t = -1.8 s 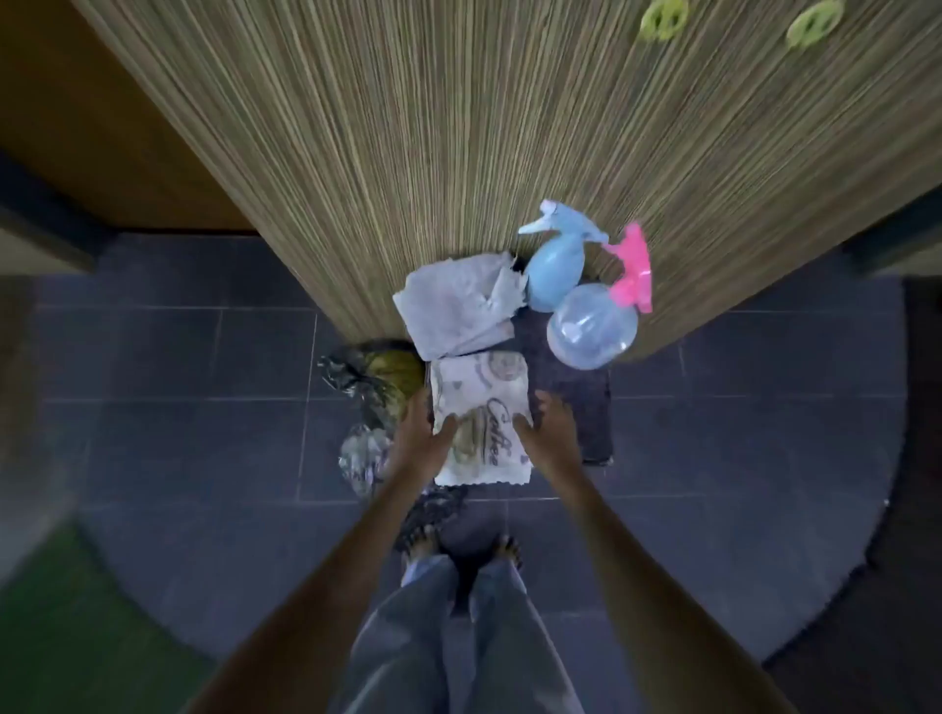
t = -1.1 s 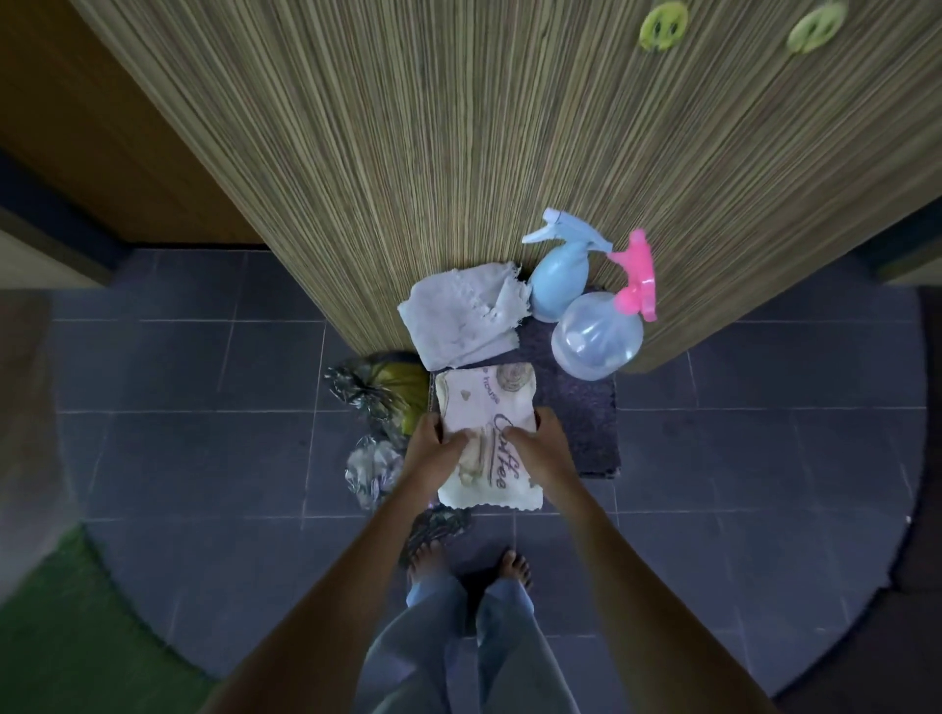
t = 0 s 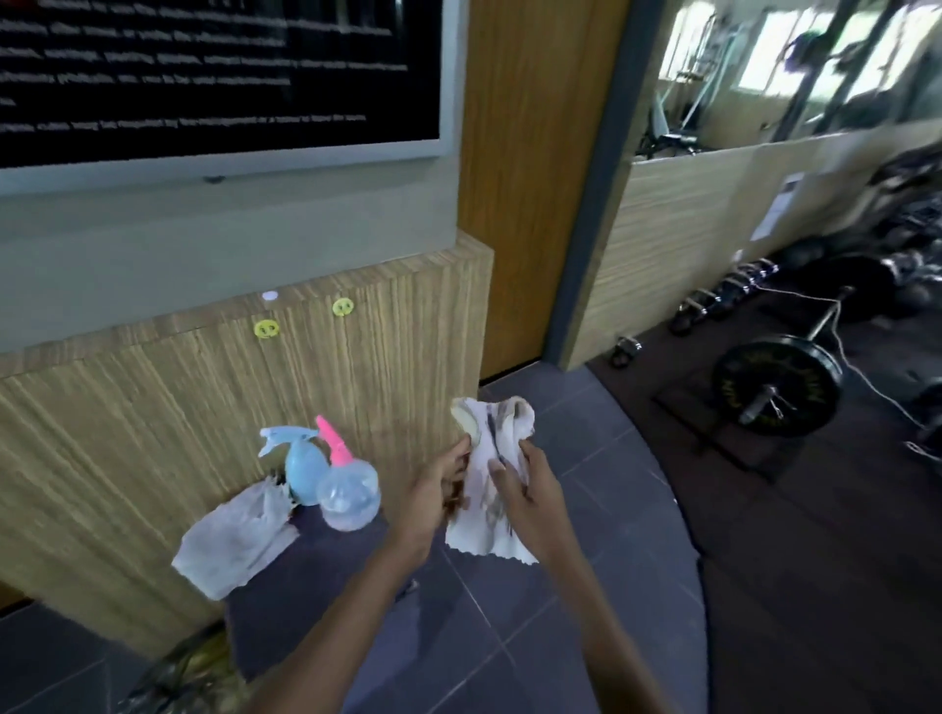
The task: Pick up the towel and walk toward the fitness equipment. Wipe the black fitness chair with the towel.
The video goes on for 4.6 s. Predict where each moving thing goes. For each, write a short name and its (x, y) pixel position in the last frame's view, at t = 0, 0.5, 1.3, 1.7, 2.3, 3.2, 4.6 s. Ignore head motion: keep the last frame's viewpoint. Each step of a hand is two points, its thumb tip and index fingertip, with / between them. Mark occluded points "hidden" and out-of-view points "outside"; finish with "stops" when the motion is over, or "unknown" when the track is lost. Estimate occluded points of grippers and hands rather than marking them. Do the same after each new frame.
white coffee-print towel: (490, 476) (855, 544) outside outside outside outside outside
left hand: (465, 450)/(492, 448) (763, 496)/(776, 501) (931, 402)/(927, 405) outside outside outside outside
right hand: (494, 463)/(501, 455) (848, 548)/(866, 537) outside outside outside outside outside

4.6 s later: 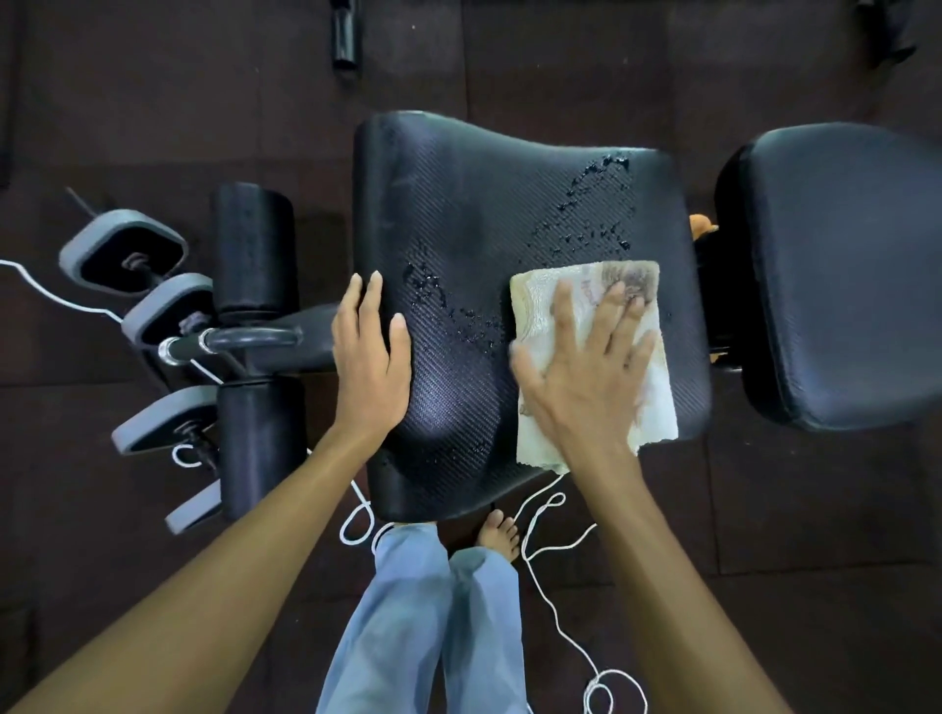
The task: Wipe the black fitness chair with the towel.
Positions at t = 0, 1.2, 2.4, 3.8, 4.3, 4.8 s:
white coffee-print towel: (592, 362) (570, 294) (553, 244) (456, 156) (544, 242) (579, 320)
left hand: (395, 315)/(374, 275) (396, 317)/(374, 276) (396, 315)/(372, 276) (390, 313)/(355, 275) (379, 312)/(356, 278) (384, 239)/(372, 193)
right hand: (521, 347)/(568, 289) (517, 290)/(535, 236) (505, 237)/(513, 197) (404, 138)/(414, 103) (502, 218)/(515, 181) (541, 285)/(557, 253)

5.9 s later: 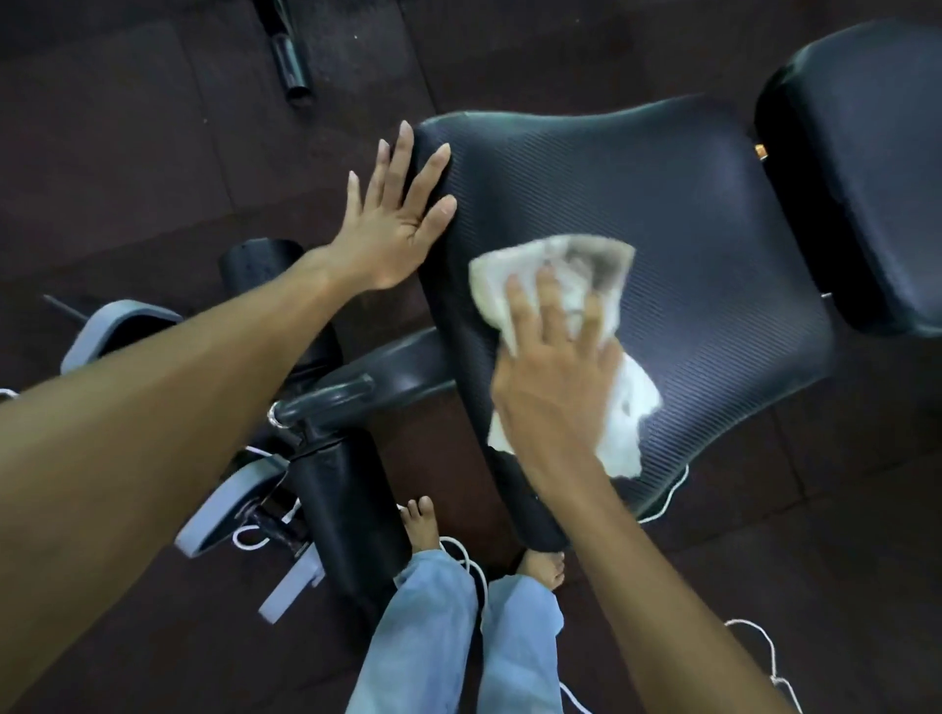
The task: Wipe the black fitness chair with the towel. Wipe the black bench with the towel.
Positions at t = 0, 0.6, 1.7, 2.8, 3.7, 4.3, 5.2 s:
white coffee-print towel: (565, 350) (573, 431) (708, 426) (630, 404) hidden hidden hidden
left hand: (446, 201)/(441, 147) (461, 229)/(448, 172) (482, 283)/(449, 229) (453, 349)/(430, 301) unknown
right hand: (516, 340)/(525, 286) (537, 431)/(534, 371) (678, 419)/(686, 361) (590, 418)/(577, 368) unknown

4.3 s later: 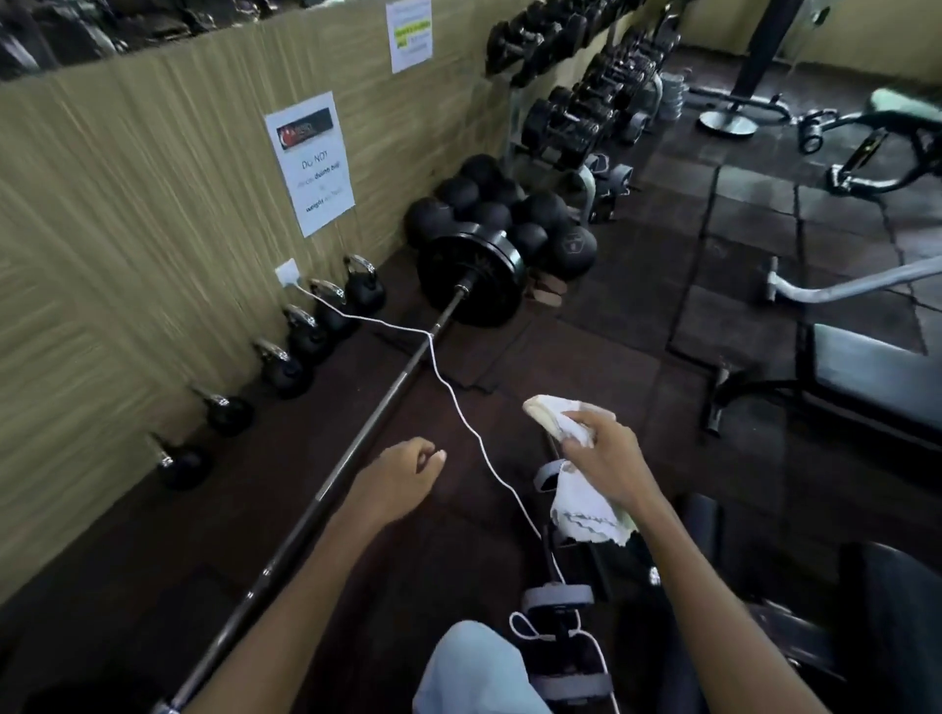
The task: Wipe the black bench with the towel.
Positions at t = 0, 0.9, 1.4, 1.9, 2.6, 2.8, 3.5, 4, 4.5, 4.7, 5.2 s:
white coffee-print towel: (581, 465) (751, 251) (838, 246) (912, 312) (881, 377) (877, 391) (915, 392) (889, 375) (904, 363) (872, 363) (844, 350)
left hand: (444, 451)/(437, 451) (684, 211)/(677, 218) (798, 212)/(789, 223) (861, 272)/(847, 281) (822, 339)/(814, 328) (822, 342)/(816, 328) (820, 342)/(818, 326) (819, 332)/(819, 323) (816, 344)/(810, 335) (813, 356)/(807, 352) (816, 370)/(805, 366)
right hand: (570, 445)/(560, 415) (744, 235)/(752, 224) (838, 234)/(852, 233) (912, 299)/(922, 303) (859, 367)/(871, 358) (859, 391)/(861, 374) (899, 379)/(914, 378) (876, 364)/(885, 361) (892, 350)/(904, 347) (855, 363)/(850, 353) (831, 354)/(822, 344)

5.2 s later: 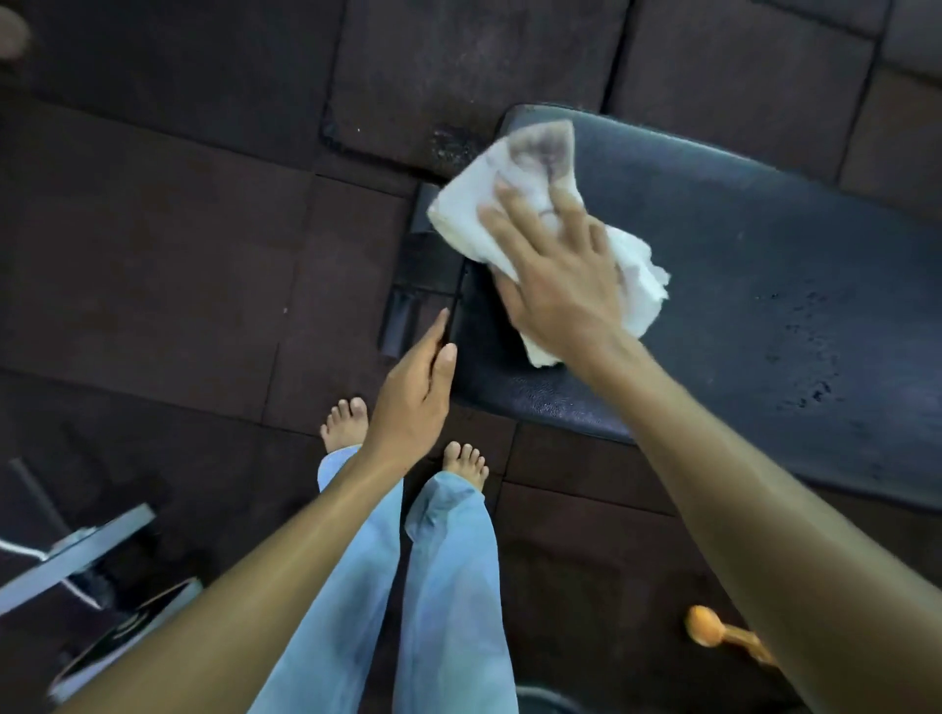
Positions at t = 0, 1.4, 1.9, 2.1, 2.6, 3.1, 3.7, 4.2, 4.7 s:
white coffee-print towel: (548, 238) (601, 293) (638, 360) (778, 290) (767, 250) (877, 390) (901, 349) (824, 214) (892, 238)
left hand: (447, 344)/(443, 307) (471, 366)/(441, 309) (496, 263)/(477, 198) (499, 227)/(488, 161) (496, 227)/(489, 166) (631, 292)/(616, 222) (648, 279)/(648, 218) (651, 284)/(651, 214) (652, 286)/(649, 216)
right hand: (502, 267)/(496, 216) (560, 315)/(557, 263) (599, 376)/(594, 320) (760, 252)/(797, 215) (730, 229)/(748, 183) (854, 366)/(876, 327) (870, 318)/(919, 286) (803, 195)/(840, 142) (868, 211)/(915, 169)

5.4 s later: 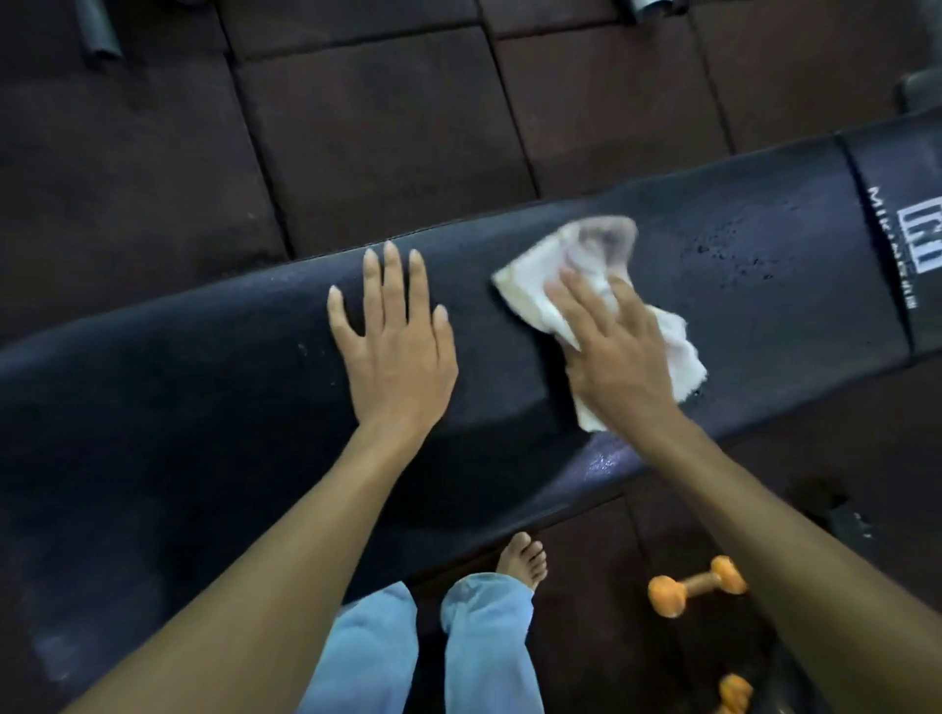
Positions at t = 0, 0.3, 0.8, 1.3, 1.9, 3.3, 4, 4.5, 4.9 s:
white coffee-print towel: (601, 321) (683, 202) (773, 216) (811, 251) (676, 235) (902, 312) (800, 184) (822, 208) (850, 239)
left hand: (433, 308)/(404, 254) (435, 306)/(406, 248) (553, 292)/(511, 237) (550, 289)/(512, 237) (447, 306)/(425, 250) (713, 227)/(698, 178) (707, 225)/(694, 178) stops
right hand: (577, 336)/(557, 282) (650, 185)/(663, 150) (744, 203)/(753, 160) (777, 237)/(799, 191) (649, 228)/(663, 175) (862, 296)/(874, 260) (759, 156)/(760, 131) (789, 163)/(795, 151) (820, 205)/(812, 191)

